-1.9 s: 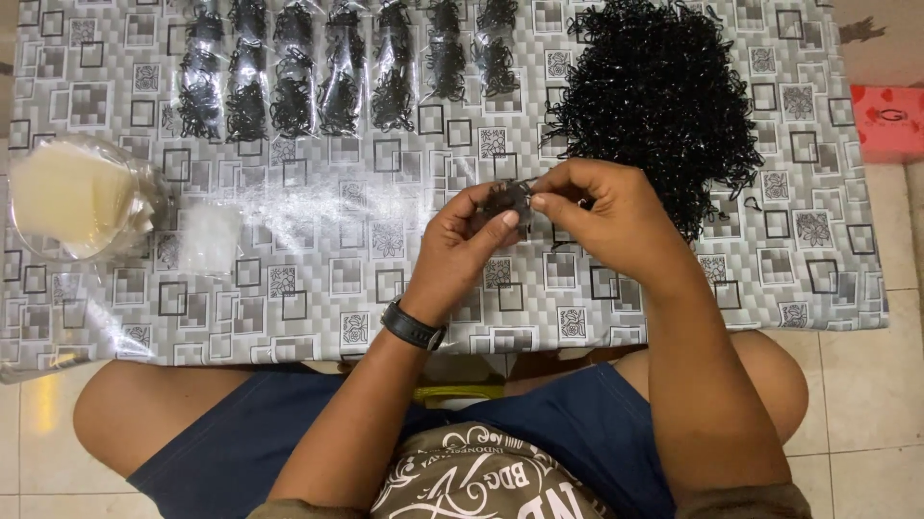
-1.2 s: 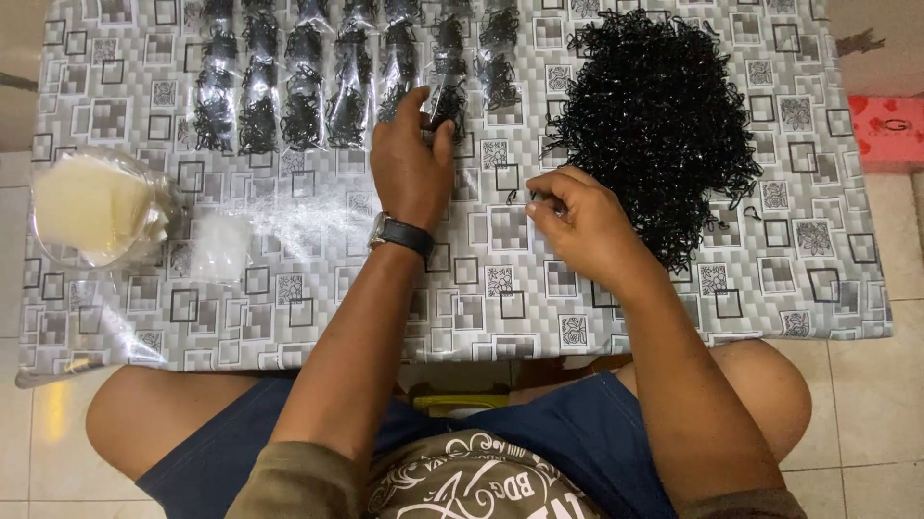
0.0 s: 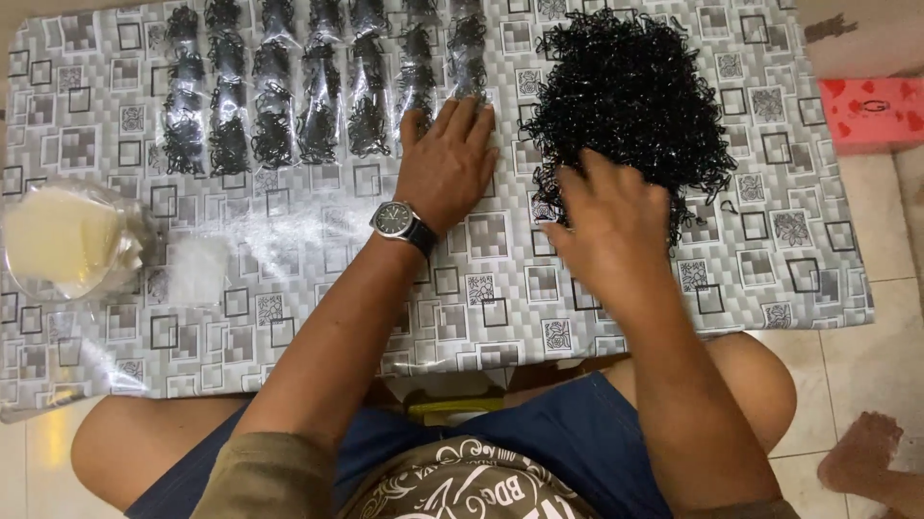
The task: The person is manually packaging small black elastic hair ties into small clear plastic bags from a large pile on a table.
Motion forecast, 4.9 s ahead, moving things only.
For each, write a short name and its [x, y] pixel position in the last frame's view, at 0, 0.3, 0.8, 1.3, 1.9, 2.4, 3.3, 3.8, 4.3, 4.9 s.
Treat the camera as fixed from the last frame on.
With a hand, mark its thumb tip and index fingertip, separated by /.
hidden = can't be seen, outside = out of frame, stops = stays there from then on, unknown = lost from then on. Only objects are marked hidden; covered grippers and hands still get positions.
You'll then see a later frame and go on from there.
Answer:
small clear plastic bag: hidden hidden hidden hidden hidden hidden [193, 262] [151, 268] [364, 248] [509, 239]
left hand: [496, 147]/[490, 110] [506, 194]/[504, 151] [455, 284]/[452, 244] [455, 279]/[455, 242] [454, 279]/[454, 243] [453, 280]/[451, 243] [219, 284]/[193, 262] [135, 293]/[131, 283] [351, 245]/[351, 237] [500, 226]/[507, 228]
right hand: [546, 226]/[563, 164] [617, 191]/[608, 180] [611, 259]/[637, 197] [664, 166]/[659, 153] [608, 196]/[610, 182] [595, 170]/[634, 129] [643, 186]/[646, 167] [625, 187]/[642, 158] [622, 197]/[632, 166] [529, 240]/[531, 217]

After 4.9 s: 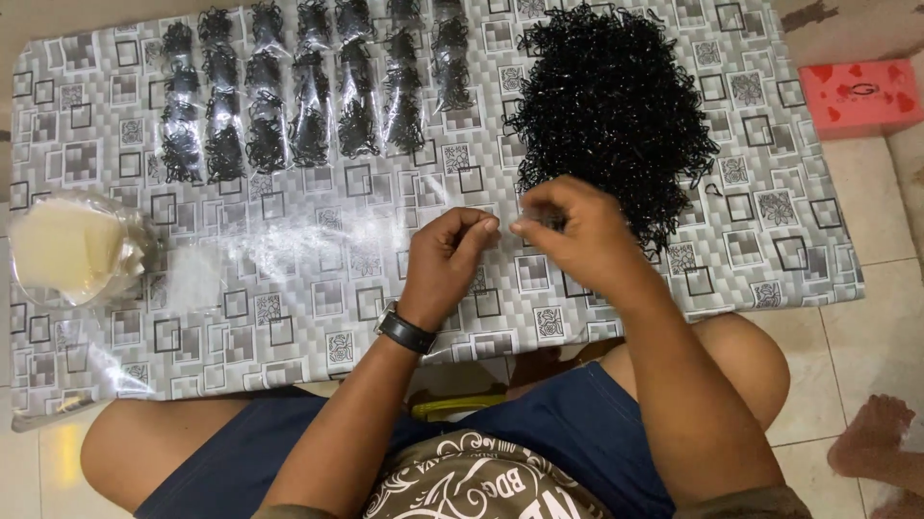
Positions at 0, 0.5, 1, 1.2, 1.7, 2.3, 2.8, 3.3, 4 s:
small clear plastic bag: [501, 231] [497, 224] [496, 234] [496, 223] [500, 233] [493, 240] [474, 216] [465, 216] [466, 216]
left hand: [492, 218]/[499, 220] [489, 222]/[488, 214] [485, 217]/[489, 221] [484, 225]/[468, 184] [481, 228]/[494, 189] [509, 254]/[505, 192] [500, 224]/[477, 180] [494, 223]/[468, 180] [492, 226]/[470, 180]
right hand: [520, 231]/[521, 208] [506, 213]/[500, 223] [505, 209]/[512, 209] [511, 217]/[515, 210] [515, 229]/[483, 222] [501, 256]/[482, 223] [567, 178]/[579, 155] [625, 153]/[613, 132] [631, 167]/[628, 152]

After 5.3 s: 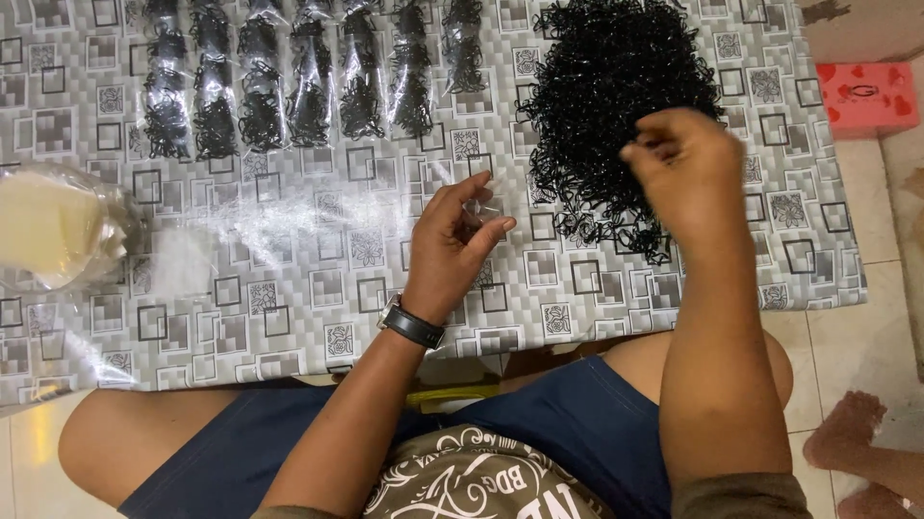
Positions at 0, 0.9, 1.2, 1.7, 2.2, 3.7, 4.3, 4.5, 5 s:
small clear plastic bag: [481, 211] [483, 210] [485, 211] [477, 180] [475, 184] [506, 197] [502, 195] [505, 185] [512, 186]
left hand: [511, 221]/[486, 174] [510, 223]/[489, 174] [512, 225]/[493, 176] [503, 192]/[481, 141] [497, 195]/[473, 147] [523, 217]/[506, 160] [523, 217]/[503, 158] [518, 211]/[496, 154] [524, 218]/[504, 159]
right hand: [627, 155]/[638, 132] [655, 149]/[649, 143] [655, 139]/[664, 113] [622, 132]/[621, 122] [650, 141]/[652, 126] [545, 166]/[536, 151] [584, 155]/[568, 136] [535, 234]/[549, 165] [575, 166]/[576, 152]

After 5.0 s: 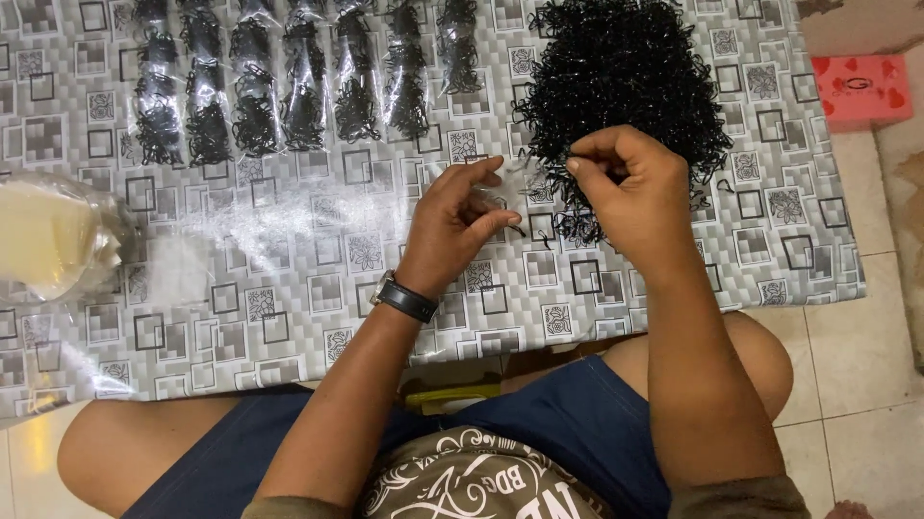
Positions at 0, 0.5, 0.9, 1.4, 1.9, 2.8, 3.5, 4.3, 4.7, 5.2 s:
right hand: [571, 163]/[572, 149] [549, 165]/[542, 151] [567, 149]/[550, 138] [523, 190]/[555, 112] [586, 142]/[586, 133] [547, 174]/[536, 163] [548, 168]/[538, 153] [552, 157]/[536, 151] [549, 162]/[555, 129] [536, 205]/[547, 149]

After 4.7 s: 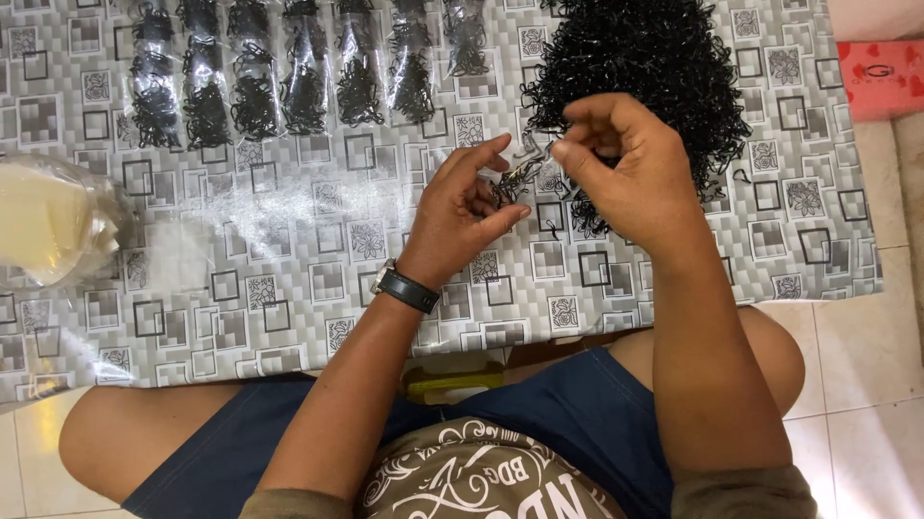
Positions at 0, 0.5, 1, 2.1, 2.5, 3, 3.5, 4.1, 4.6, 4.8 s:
small clear plastic bag: [517, 176] [520, 170] [504, 170] [606, 152] [524, 178] [507, 181] [513, 183] [509, 182] [505, 180] [499, 176]
left hand: [523, 210]/[509, 138] [518, 205]/[503, 135] [513, 200]/[487, 128] [611, 194]/[608, 99] [540, 219]/[520, 133] [516, 209]/[503, 144] [521, 213]/[501, 138] [517, 210]/[503, 140] [511, 201]/[498, 139] [504, 195]/[483, 132]
right hand: [559, 148]/[565, 113] [543, 193]/[556, 135] [551, 215]/[535, 195] [638, 137]/[651, 118] [540, 168]/[545, 169] [531, 163]/[543, 164] [542, 165]/[543, 159] [539, 176]/[523, 155] [541, 173]/[532, 149] [588, 148]/[578, 126]

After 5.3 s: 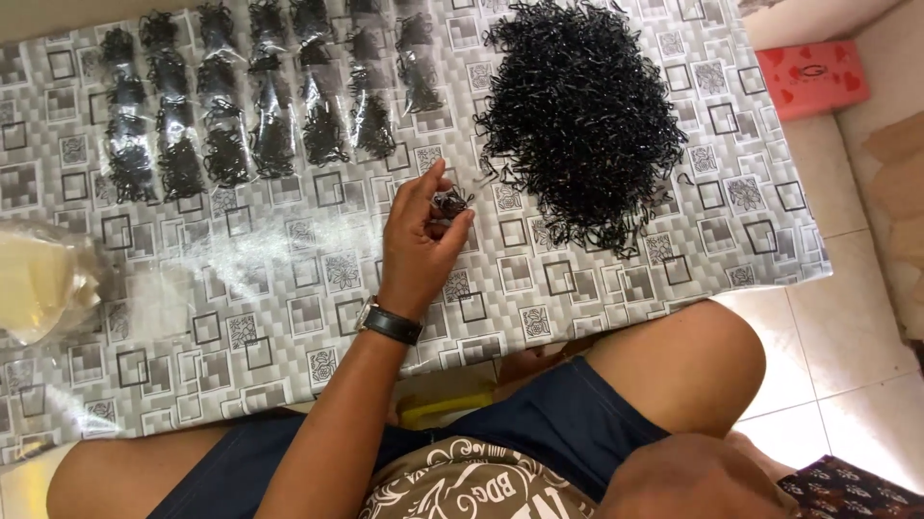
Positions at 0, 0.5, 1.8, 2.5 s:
left hand: [465, 214]/[436, 160] [464, 214]/[433, 159] [480, 224]/[457, 161] [475, 223]/[448, 162]
right hand: [612, 380]/[581, 377] [564, 197]/[579, 168] [508, 180]/[502, 167] [548, 176]/[541, 167]

